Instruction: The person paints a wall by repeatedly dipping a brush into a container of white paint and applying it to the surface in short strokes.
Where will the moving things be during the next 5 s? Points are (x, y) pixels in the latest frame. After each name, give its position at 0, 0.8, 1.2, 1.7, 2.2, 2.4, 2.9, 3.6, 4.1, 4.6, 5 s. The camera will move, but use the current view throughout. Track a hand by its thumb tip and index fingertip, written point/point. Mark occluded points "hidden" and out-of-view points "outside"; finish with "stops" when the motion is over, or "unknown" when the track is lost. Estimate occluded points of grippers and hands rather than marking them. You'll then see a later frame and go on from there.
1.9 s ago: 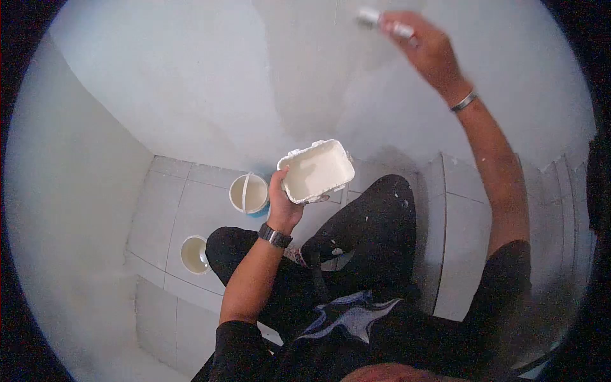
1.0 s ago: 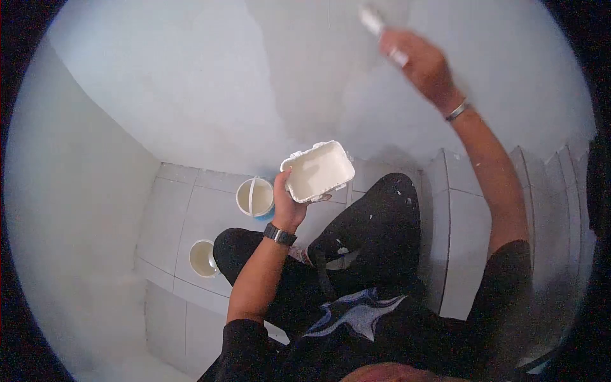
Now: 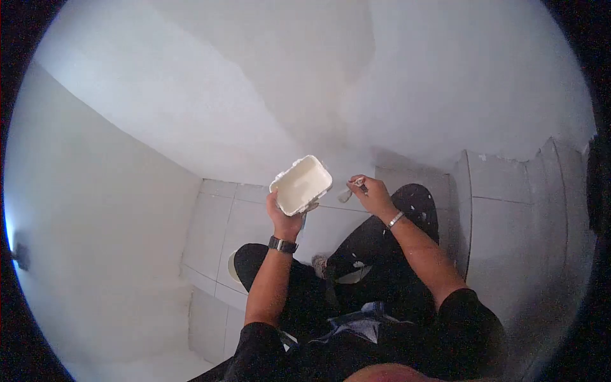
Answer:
white rectangular paint container: (302, 185) (294, 179) (286, 177) (286, 175) (292, 175) (293, 177) (286, 174) (294, 171) stops
white paint-covered brush: (352, 189) (304, 174) (294, 178) (324, 158) (337, 161) (354, 162) (346, 153) (386, 47) outside outside (357, 72)
left hand: (276, 189)/(293, 173) (268, 170)/(284, 168) (260, 168)/(276, 165) (264, 170)/(282, 166) (266, 171)/(288, 163) (265, 175)/(290, 165) (256, 171)/(284, 155) (263, 171)/(288, 155) stops
right hand: (352, 185)/(354, 181) (318, 191)/(308, 178) (310, 193)/(299, 183) (343, 140)/(341, 140) (365, 148)/(358, 152) (384, 160)/(374, 161) (376, 160)/(368, 160) (400, 75)/(401, 68) outside outside (371, 88)/(366, 83)

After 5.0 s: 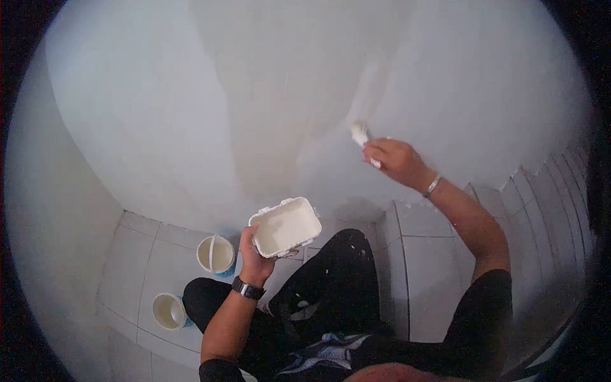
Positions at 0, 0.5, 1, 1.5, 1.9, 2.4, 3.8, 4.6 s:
white paint-covered brush: (366, 143) (389, 73) (403, 59) (364, 134) (389, 82) (395, 65) (408, 72) (403, 75)
right hand: (374, 157)/(371, 153) (395, 95)/(393, 85) (404, 67)/(404, 58) (368, 141)/(368, 135) (396, 99)/(393, 91) (400, 75)/(399, 63) (408, 71)/(413, 64) (408, 95)/(405, 80)

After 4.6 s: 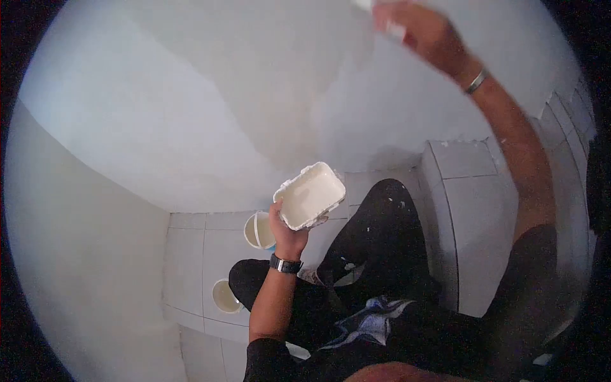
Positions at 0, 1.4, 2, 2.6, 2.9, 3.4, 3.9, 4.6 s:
white paint-covered brush: (378, 13) (328, 203) (353, 177) (375, 170) (406, 90) (381, 126) (369, 137) (375, 141)
right hand: (392, 34)/(383, 18) (344, 212)/(338, 201) (378, 161)/(372, 162) (395, 173)/(387, 174) (440, 104)/(432, 100) (387, 136)/(386, 132) (379, 144)/(376, 140) (381, 143)/(380, 138)

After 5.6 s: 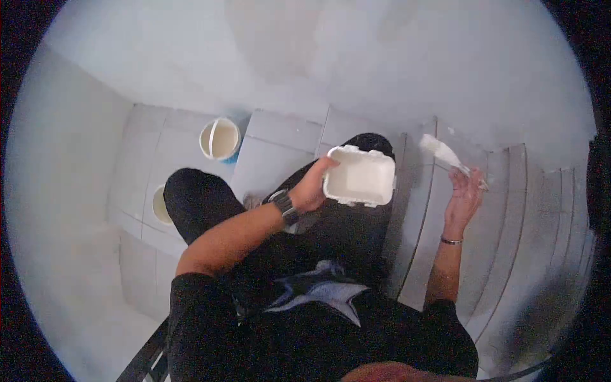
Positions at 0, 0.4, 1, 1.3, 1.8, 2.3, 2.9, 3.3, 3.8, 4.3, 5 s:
white rectangular paint container: (360, 177) (340, 165) (339, 164) (339, 164) (343, 164) stops
white paint-covered brush: (453, 160) (513, 101) (505, 105) (421, 124) (458, 104) (533, 92) (539, 92) (426, 128) (477, 103) (522, 99) (524, 98)
left hand: (339, 160)/(356, 156) (305, 157)/(327, 145) (306, 158)/(328, 146) (305, 158)/(325, 143) (309, 158)/(330, 147) stops
right hand: (476, 175)/(474, 165) (502, 120)/(512, 119) (500, 117)/(503, 113) (424, 133)/(427, 127) (458, 121)/(461, 116) (532, 105)/(537, 98) (531, 104)/(537, 97) (427, 139)/(429, 134) (474, 120)/(478, 116) (516, 111)/(521, 104) (518, 110)/(520, 101)

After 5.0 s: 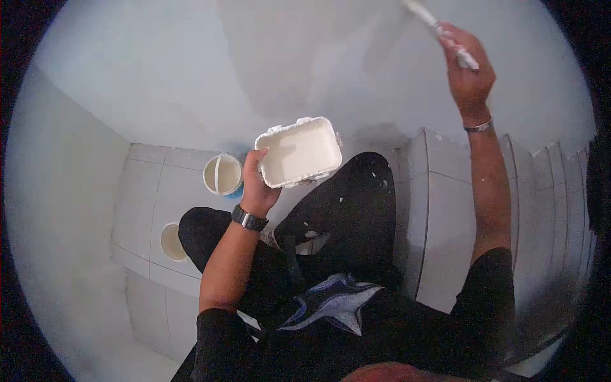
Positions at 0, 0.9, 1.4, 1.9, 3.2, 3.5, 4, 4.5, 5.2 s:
white paint-covered brush: (440, 31) (333, 170) (320, 162) (361, 160) (370, 99) (450, 29) (406, 62) (368, 104) (363, 105)
right hand: (438, 43)/(438, 35) (345, 189)/(345, 176) (330, 179)/(329, 163) (388, 173)/(387, 164) (373, 108)/(375, 99) (451, 37)/(453, 33) (411, 71)/(415, 65) (375, 109)/(376, 103) (367, 113)/(367, 107)

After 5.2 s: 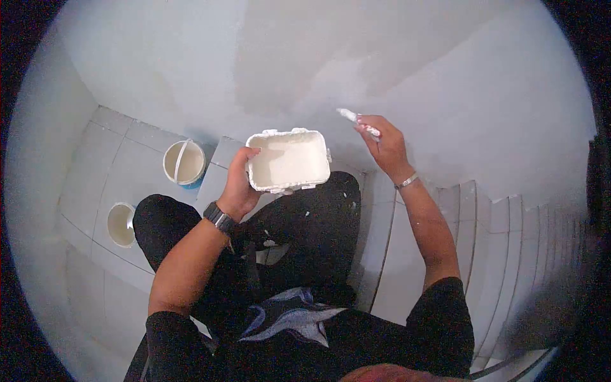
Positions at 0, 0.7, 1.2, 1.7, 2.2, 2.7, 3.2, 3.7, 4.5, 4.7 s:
white paint-covered brush: (359, 121) (349, 123) (451, 65) (424, 86) (367, 120) (398, 88) (346, 177) (369, 167) (323, 180) (343, 162)
right hand: (361, 130)/(362, 123) (356, 127)/(357, 121) (456, 77)/(458, 73) (424, 101)/(427, 96) (374, 124)/(376, 119) (396, 109)/(396, 102) (347, 183)/(347, 177) (375, 178)/(379, 172) (330, 197)/(333, 185) (354, 172)/(357, 163)

